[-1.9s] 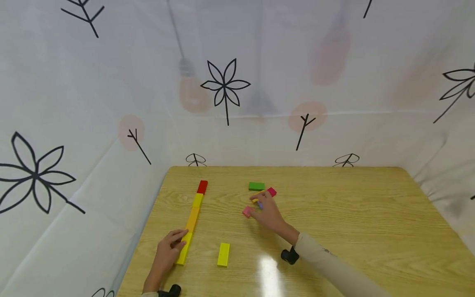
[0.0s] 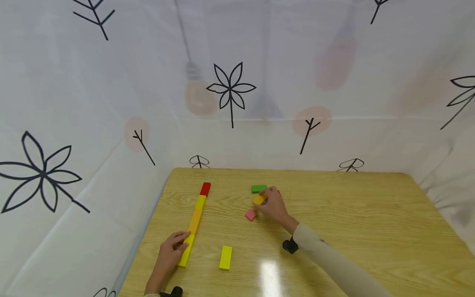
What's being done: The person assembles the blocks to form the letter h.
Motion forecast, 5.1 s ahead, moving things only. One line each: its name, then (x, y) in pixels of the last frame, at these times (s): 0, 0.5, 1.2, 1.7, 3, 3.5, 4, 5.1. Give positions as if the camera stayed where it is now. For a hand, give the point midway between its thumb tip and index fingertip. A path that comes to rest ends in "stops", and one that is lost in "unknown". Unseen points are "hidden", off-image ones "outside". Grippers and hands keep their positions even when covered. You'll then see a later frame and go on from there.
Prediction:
orange rectangular block: (259, 200) (250, 209) (241, 218) (234, 225) (229, 238) stops
right hand: (263, 202) (253, 212) (246, 221) (239, 229) (232, 242) (231, 246) (232, 246) (252, 197)

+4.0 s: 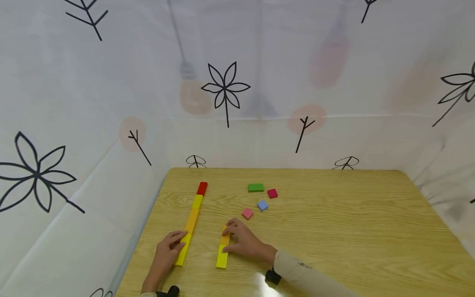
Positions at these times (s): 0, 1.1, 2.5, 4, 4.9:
green rectangular block: (255, 187) (255, 187) (254, 187) (252, 190) (224, 204)
right hand: (228, 244) (248, 196) (260, 188) (256, 191) (228, 207)

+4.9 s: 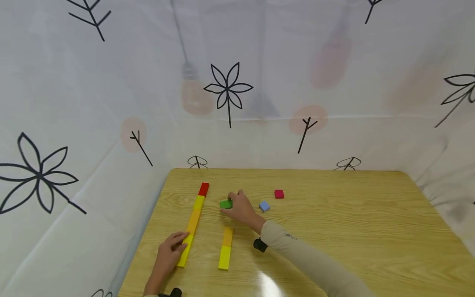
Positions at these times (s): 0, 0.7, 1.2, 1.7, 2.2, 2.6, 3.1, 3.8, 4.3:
green rectangular block: (226, 205) (210, 212) stops
pink square block: (249, 214) (249, 214) (249, 214) (249, 214) (249, 214) (248, 214) (247, 214) (248, 213) (237, 212)
right hand: (230, 208) (213, 215) (213, 216) (213, 216) (225, 209) (240, 210) (252, 215) (252, 217) (241, 215)

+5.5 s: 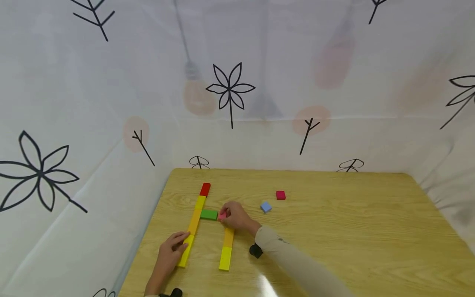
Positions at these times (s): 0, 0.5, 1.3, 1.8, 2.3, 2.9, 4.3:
light blue square block: (266, 207) (266, 207) (266, 207) (266, 207) (266, 207) (264, 208) (236, 215)
right hand: (227, 219) (225, 220) (241, 210) (257, 208) (268, 208) (268, 211) (241, 217)

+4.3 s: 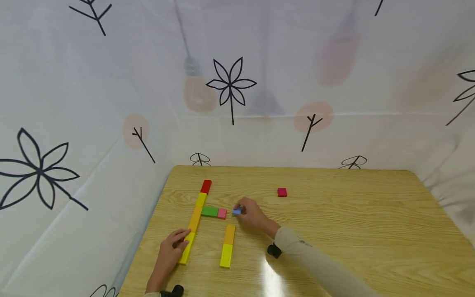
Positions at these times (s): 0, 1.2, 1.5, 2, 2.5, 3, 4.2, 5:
crimson square block: (282, 192) (282, 192) (282, 192) (282, 192) (282, 192) (282, 193) (260, 201) (248, 208)
right hand: (242, 214) (236, 217) (239, 217) (256, 208) (280, 193) (288, 196) (267, 205) (254, 212)

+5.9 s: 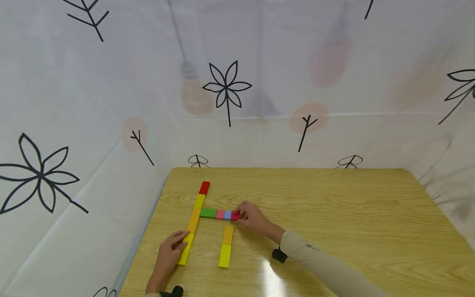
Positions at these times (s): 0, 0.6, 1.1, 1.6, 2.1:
crimson square block: (235, 215) (231, 221) (228, 224) stops
right hand: (241, 220) (237, 225) (233, 235) (229, 246) (228, 245)

